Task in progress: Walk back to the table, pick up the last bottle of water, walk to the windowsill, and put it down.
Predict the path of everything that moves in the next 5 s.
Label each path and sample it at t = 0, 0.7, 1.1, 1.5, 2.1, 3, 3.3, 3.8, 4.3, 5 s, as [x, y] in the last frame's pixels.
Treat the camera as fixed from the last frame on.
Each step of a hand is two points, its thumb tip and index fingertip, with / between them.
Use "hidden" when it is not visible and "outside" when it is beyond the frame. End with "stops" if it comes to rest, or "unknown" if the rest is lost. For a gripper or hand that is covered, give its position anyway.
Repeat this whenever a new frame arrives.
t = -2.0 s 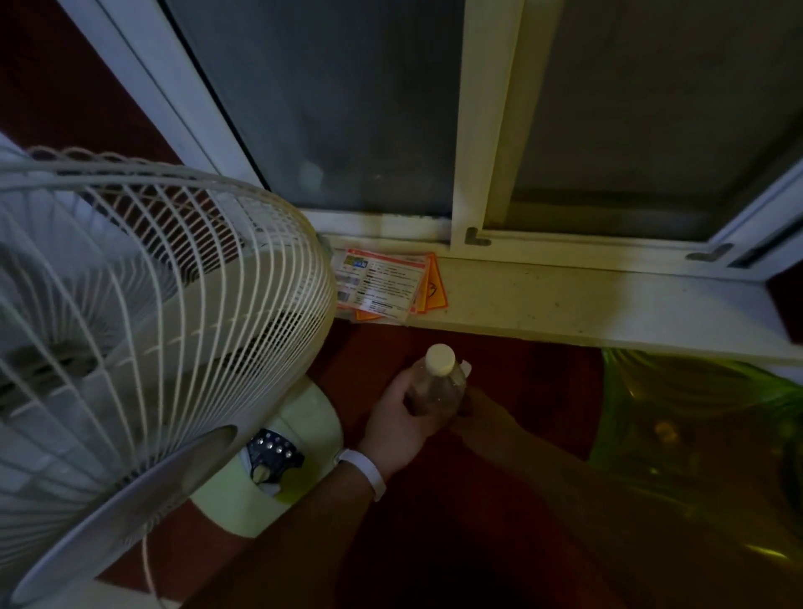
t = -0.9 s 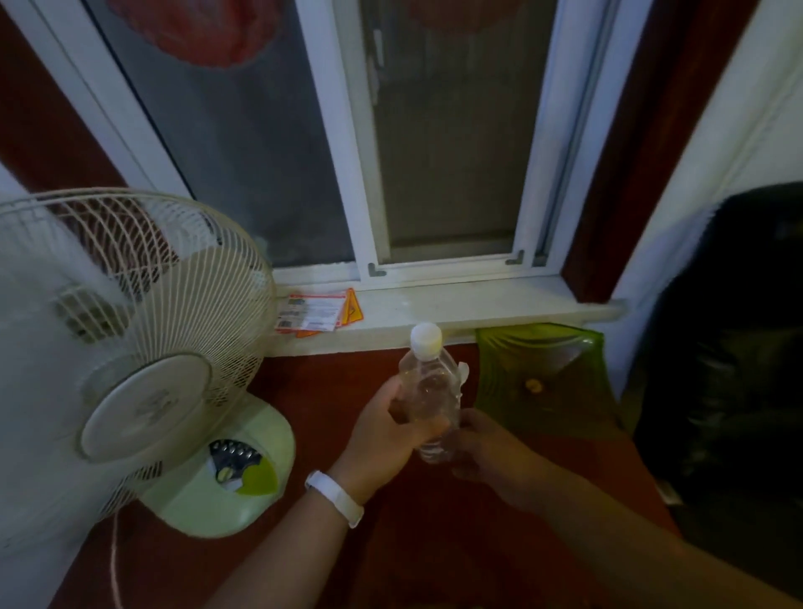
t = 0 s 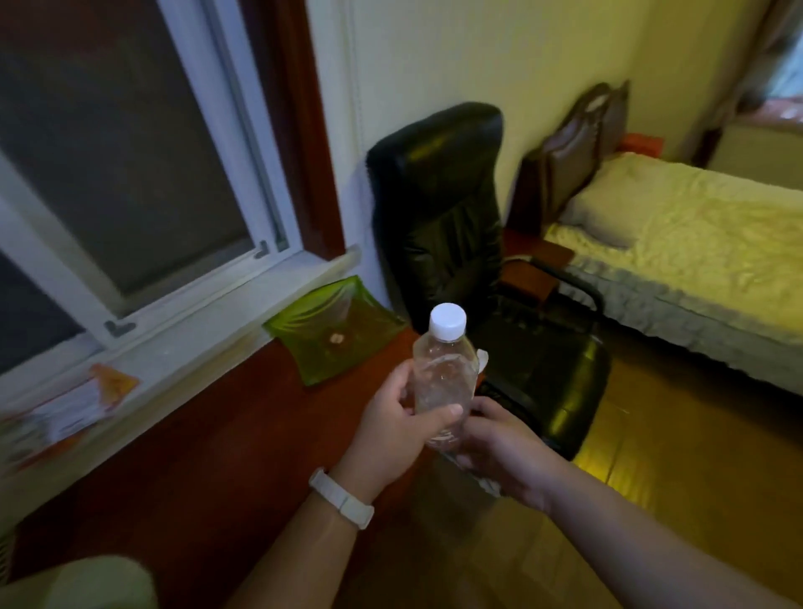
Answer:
clear plastic water bottle with white cap: [444, 379] outside outside outside outside outside outside outside outside outside
left hand: [457, 411]/[440, 364] outside outside outside outside outside outside outside outside outside
right hand: [449, 431]/[445, 406] outside outside outside outside outside outside outside outside outside

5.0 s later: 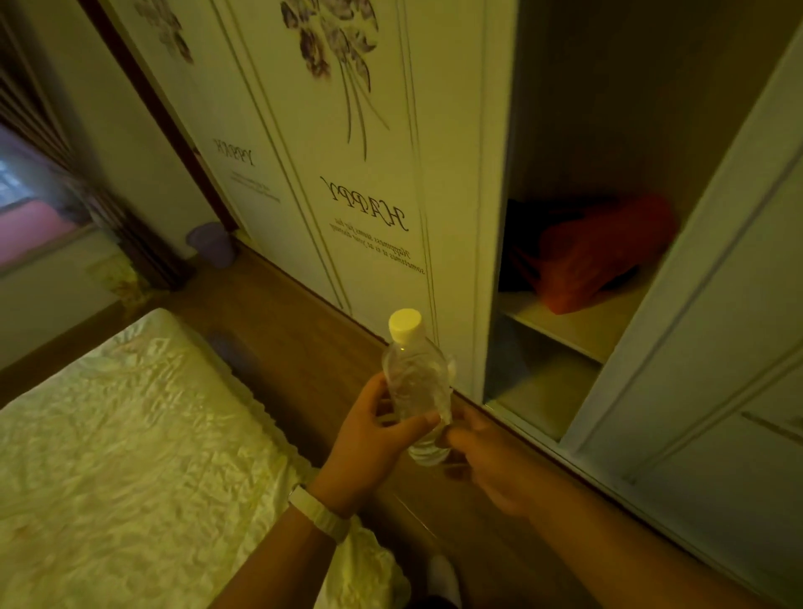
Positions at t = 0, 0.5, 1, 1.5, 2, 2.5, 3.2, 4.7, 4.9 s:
clear plastic water bottle with white cap: [418, 388] [334, 270] [260, 202] [234, 187] [189, 196] [124, 176] [84, 159] outside outside
left hand: [439, 416]/[415, 369] [338, 279]/[327, 257] [262, 199]/[256, 192] [242, 175]/[229, 178] [198, 191]/[185, 187] [128, 173]/[119, 170] [89, 155]/[82, 152] outside outside
right hand: [428, 432]/[428, 408] [344, 303]/[345, 295] [276, 229]/[279, 227] [253, 211]/[250, 210] [212, 213]/[208, 213] [141, 189]/[144, 191] [103, 169]/[104, 173] outside outside

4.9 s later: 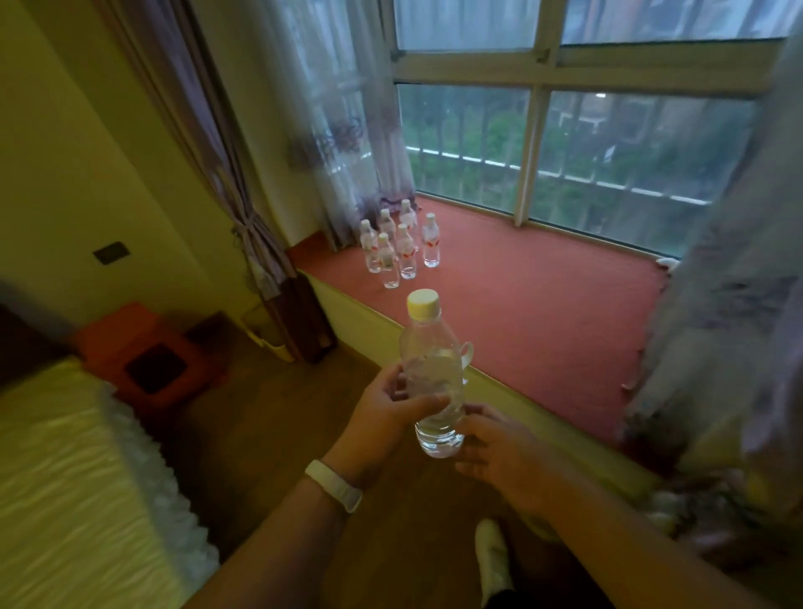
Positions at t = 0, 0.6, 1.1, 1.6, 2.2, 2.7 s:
clear plastic water bottle with white cap: [432, 374] [399, 250] [370, 231] [384, 215] [432, 238] [440, 259]
left hand: [447, 401]/[433, 367] [413, 251]/[403, 241] [373, 230]/[372, 223] [377, 216]/[384, 210] [429, 241]/[431, 233] [440, 262]/[438, 257]
right hand: [450, 425]/[447, 413] [416, 279]/[413, 279] [381, 255]/[383, 258] [388, 240]/[390, 242] [432, 252]/[434, 253] [439, 269]/[442, 269]

